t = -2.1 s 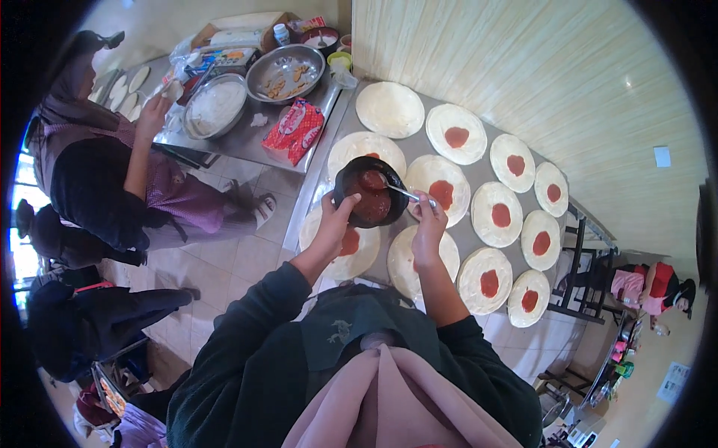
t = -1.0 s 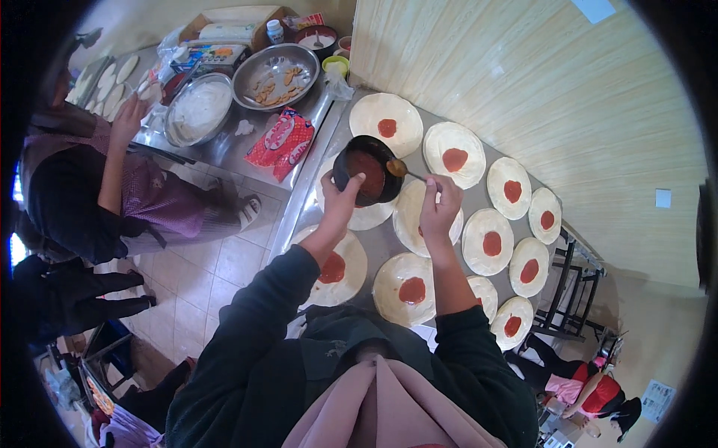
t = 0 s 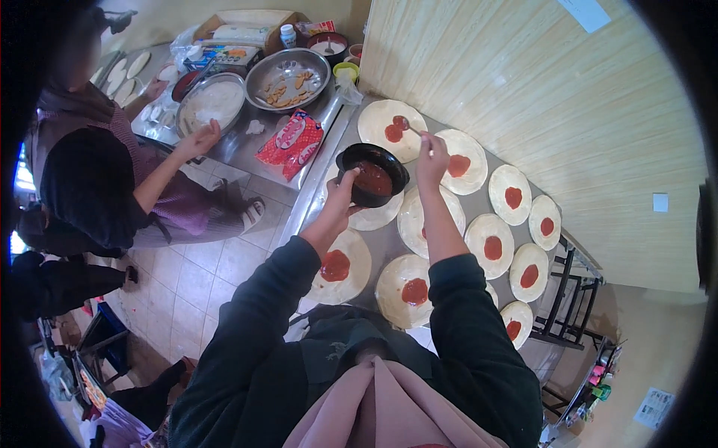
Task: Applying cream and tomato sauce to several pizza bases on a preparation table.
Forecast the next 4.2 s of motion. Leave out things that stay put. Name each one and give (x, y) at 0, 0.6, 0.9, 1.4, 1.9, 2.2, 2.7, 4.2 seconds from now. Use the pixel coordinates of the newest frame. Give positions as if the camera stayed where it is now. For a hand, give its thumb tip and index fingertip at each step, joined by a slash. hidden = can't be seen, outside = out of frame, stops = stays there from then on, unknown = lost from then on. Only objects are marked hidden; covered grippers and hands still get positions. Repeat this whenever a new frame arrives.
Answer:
black sauce bowl: (371, 175) (381, 179) (384, 187) (366, 176) (346, 187) (364, 192) (440, 264) (546, 419)
metal spoon: (412, 129) (414, 190) (405, 189) (404, 175) (407, 133) (411, 174) (455, 319) (554, 440)
left hand: (354, 171)/(359, 177) (377, 185)/(351, 173) (377, 191)/(353, 182) (352, 171)/(340, 176) (329, 187)/(321, 188) (342, 194)/(340, 190) (420, 259)/(422, 252) (557, 411)/(552, 408)
right hand: (432, 137)/(431, 132) (434, 196)/(431, 193) (429, 198)/(424, 194) (432, 183)/(427, 180) (415, 146)/(415, 138) (434, 202)/(433, 190) (451, 344)/(458, 337) outside/(547, 447)

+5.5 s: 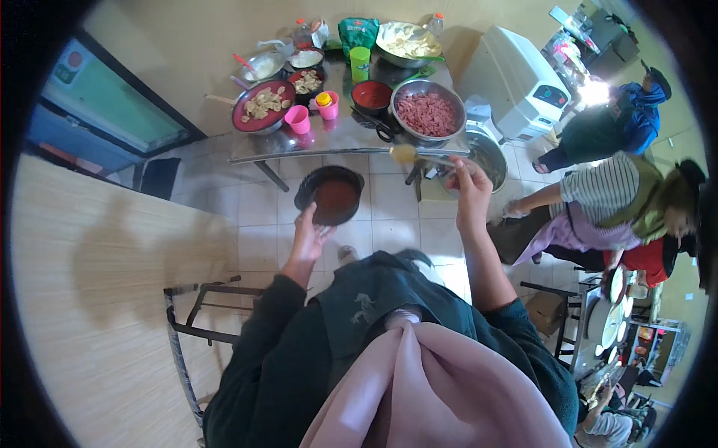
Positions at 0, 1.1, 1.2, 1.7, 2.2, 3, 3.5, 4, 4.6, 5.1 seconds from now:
black sauce bowl: (330, 195) (331, 139) (331, 138) (335, 131) (333, 120) stops
metal spoon: (426, 158) (378, 85) (375, 80) stops
green ketchup pouch: (358, 34) (358, 34) (358, 34) (358, 34) (353, 36) (382, 20) (395, 65) (393, 74) (395, 79) (402, 87)
pink cup holding a yellow-lidded jar: (326, 104) (326, 104) (325, 106) (330, 88) stops
left hand: (312, 204)/(318, 204) (326, 160)/(323, 167) (324, 159)/(321, 167) (332, 150)/(324, 160) (325, 154)/(323, 161) (392, 70)/(386, 61) (407, 77)/(413, 83) (408, 93)/(416, 95) (400, 85)/(409, 86) (410, 95)/(408, 93)
right hand: (458, 163)/(451, 161) (357, 93)/(353, 74) (331, 106)/(323, 86) (330, 87)/(326, 67) (365, 31)/(368, 30) outside (394, 51)/(399, 41) (405, 82)/(397, 67) (414, 87)/(397, 70) (390, 71)/(385, 47)

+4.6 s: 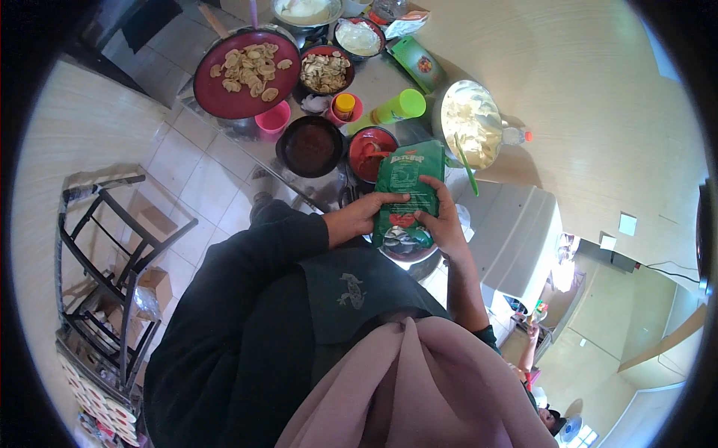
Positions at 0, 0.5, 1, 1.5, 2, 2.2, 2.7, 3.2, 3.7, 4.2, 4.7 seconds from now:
green ketchup pouch: (407, 194) (405, 206) (406, 213) (401, 208) (387, 206) (384, 208) (383, 209) (379, 208) (378, 207) (375, 208) (372, 211)
left hand: (407, 195)/(415, 195) (403, 212)/(407, 200) (403, 217)/(410, 204) (396, 214)/(401, 210) (381, 213)/(385, 209) (379, 212)/(383, 208) (379, 207)/(385, 205) (380, 204)/(389, 203) (383, 197)/(389, 199) (378, 201)/(386, 202) (369, 210)/(374, 212)
right hand: (416, 217)/(422, 179) (415, 167)/(443, 129) (397, 192)/(403, 171) (389, 188)/(389, 173) (378, 181)/(382, 174) (379, 189)/(384, 174) (376, 188)/(380, 179) (368, 185)/(381, 180) (374, 181)/(381, 181) (369, 174)/(378, 177) (367, 176)/(375, 181)

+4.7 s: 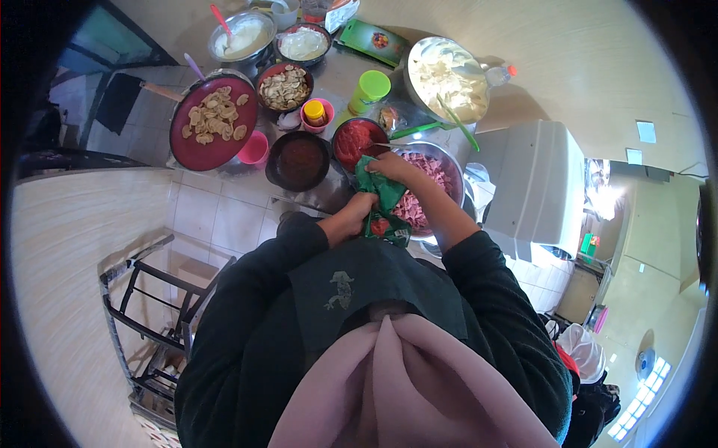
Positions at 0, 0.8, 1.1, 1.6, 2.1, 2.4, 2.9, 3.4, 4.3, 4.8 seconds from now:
metal spoon: (383, 144) (383, 144) (383, 144) (383, 144) (383, 144) (383, 144) (383, 144) (383, 144) (384, 143) (387, 170)
green ketchup pouch: (383, 199) (377, 205) (377, 206) (412, 129) (392, 20) (365, 48) (361, 46) (367, 48) stops
steel bowl of chopped pink meat: (422, 189) (422, 189) (422, 189) (422, 189) (422, 189) (422, 189) (422, 189) (422, 189) (436, 201) (431, 187)
left hand: (377, 200)/(383, 200) (372, 209)/(378, 208) (372, 211)/(378, 210) (361, 193)/(363, 164) (297, 195)/(300, 174) (249, 159)/(282, 146) (279, 148)/(314, 148) (356, 189)/(348, 183) (352, 164)/(355, 158) (342, 176)/(350, 164)
right hand: (365, 169)/(376, 170) (358, 183)/(369, 178) (358, 184)/(366, 179) (420, 90)/(430, 90) (394, 0)/outside (368, 30)/(371, 24) (368, 19)/(382, 8) (432, 151)/(433, 151) (449, 232)/(461, 222) (438, 215)/(450, 207)

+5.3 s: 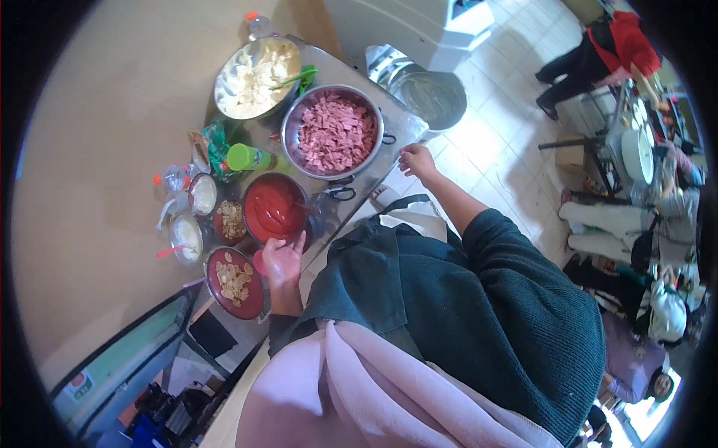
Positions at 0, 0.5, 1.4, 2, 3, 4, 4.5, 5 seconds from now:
metal spoon: (307, 208) (363, 204) (581, 252) (632, 262) (618, 355) (583, 433) outside outside
red sauce bowl: (276, 209) (340, 189) (612, 256) (658, 256) (636, 361) (587, 428) outside outside
left hand: (280, 240)/(284, 233) (316, 213)/(324, 191) (561, 223)/(563, 217) (624, 231)/(622, 225) (618, 329)/(615, 331) (578, 409)/(574, 411) (558, 432)/(555, 431) (540, 443)/(539, 440)
right hand: (403, 153)/(399, 152) (478, 255)/(477, 261) (487, 322)/(484, 322) (544, 270)/(541, 271) (609, 348)/(612, 360) (569, 431)/(569, 432) outside outside

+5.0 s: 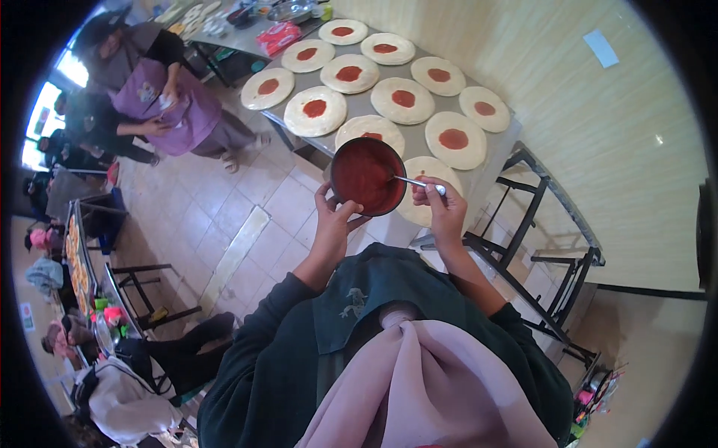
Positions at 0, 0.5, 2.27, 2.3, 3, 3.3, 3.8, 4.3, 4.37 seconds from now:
metal spoon: (413, 181) (416, 175) (447, 185) (445, 184) (445, 178) (446, 175) (472, 140) (480, 142) (475, 140)
red sauce bowl: (368, 177) (377, 173) (414, 178) (413, 179) (416, 180) (417, 173) (403, 169) (409, 165) (410, 164)
left hand: (358, 206)/(335, 183) (364, 201)/(342, 177) (402, 201)/(379, 180) (403, 202)/(380, 181) (406, 201)/(386, 184) (408, 195)/(389, 180) (394, 190)/(379, 178) (398, 186)/(387, 175) (401, 184)/(388, 173)
right hand: (429, 185)/(424, 179) (441, 191)/(437, 180) (460, 193)/(457, 189) (462, 192)/(458, 188) (471, 193)/(467, 187) (475, 187)/(469, 182) (487, 150)/(486, 145) (507, 156)/(503, 153) (504, 154)/(500, 151)

